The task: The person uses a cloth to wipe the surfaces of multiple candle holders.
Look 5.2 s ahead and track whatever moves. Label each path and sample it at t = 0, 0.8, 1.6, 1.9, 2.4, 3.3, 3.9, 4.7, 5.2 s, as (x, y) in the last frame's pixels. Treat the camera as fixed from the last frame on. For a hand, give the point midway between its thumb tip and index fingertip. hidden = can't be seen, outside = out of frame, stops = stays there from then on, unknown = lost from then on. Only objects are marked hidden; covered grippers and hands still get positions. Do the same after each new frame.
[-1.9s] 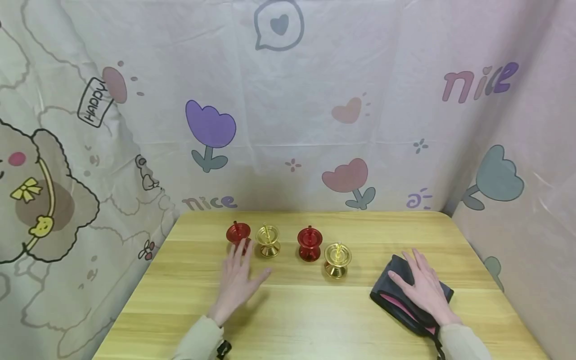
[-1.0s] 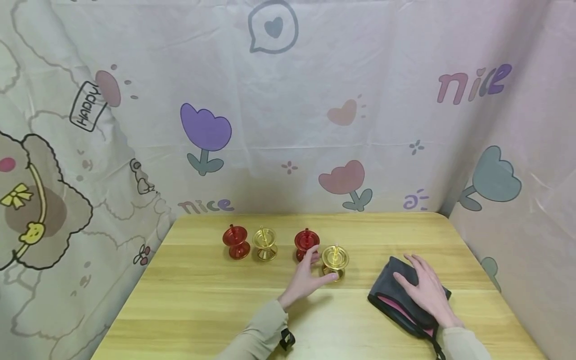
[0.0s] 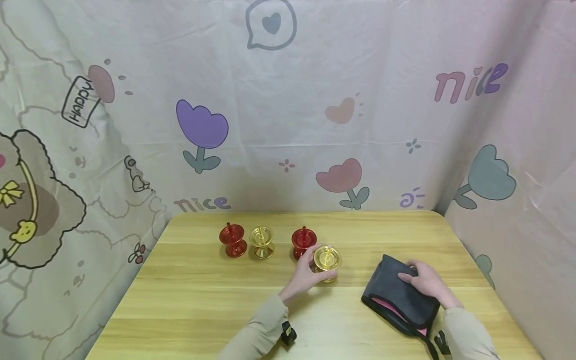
gold candle holder: (327, 263) (323, 265) (324, 272) (322, 275) (321, 281) (318, 281) (315, 284) stops
gray cleaning cloth: (401, 296) (360, 281) (341, 284) (337, 281) (343, 283) (339, 282) (339, 278) (338, 279) (337, 287)
left hand: (325, 260) (320, 255) (323, 263) (326, 268) (326, 273) (322, 273) (320, 275) (319, 277) (325, 280)
right hand: (399, 275) (372, 268) (340, 263) (330, 273) (329, 280) (327, 277) (332, 269) (333, 274) (325, 285)

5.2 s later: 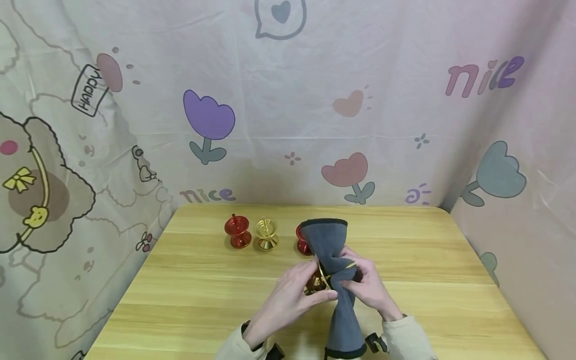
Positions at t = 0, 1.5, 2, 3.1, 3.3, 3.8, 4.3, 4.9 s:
gold candle holder: (320, 280) (323, 270) (322, 272) (320, 271) (322, 271) (320, 268) stops
left hand: (329, 273) (314, 267) (311, 273) (309, 274) (310, 274) (307, 268) stops
right hand: (329, 278) (336, 266) (336, 264) (333, 266) (334, 264) stops

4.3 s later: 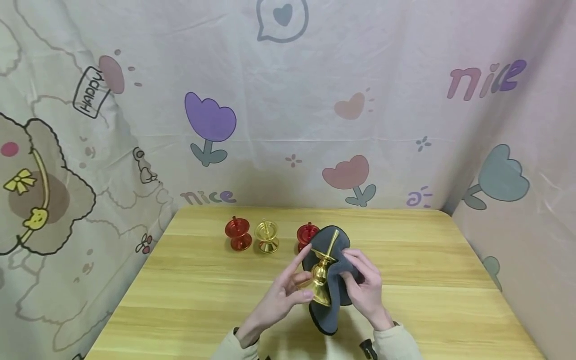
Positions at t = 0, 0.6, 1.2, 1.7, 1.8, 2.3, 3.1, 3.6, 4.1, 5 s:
gray cleaning cloth: (336, 279) (335, 275) (334, 276) (335, 277) (335, 279) (339, 278) (336, 294) (336, 295) (334, 297) (329, 287)
right hand: (334, 265) (333, 264) (332, 266) (333, 268) (334, 268) (336, 262) (331, 274) (330, 271) (328, 271) (323, 273)

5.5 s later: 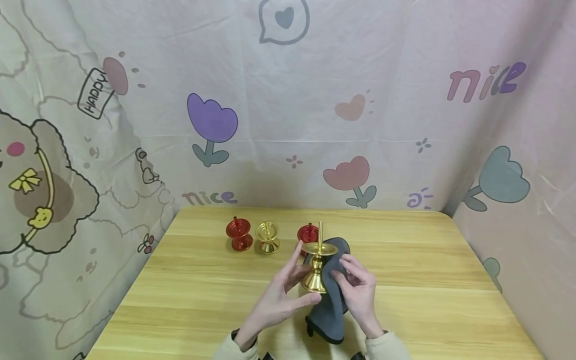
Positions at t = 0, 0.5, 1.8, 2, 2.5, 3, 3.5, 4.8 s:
right hand: (326, 270) (326, 268) (321, 272) (324, 269) (319, 290) (325, 282) stops

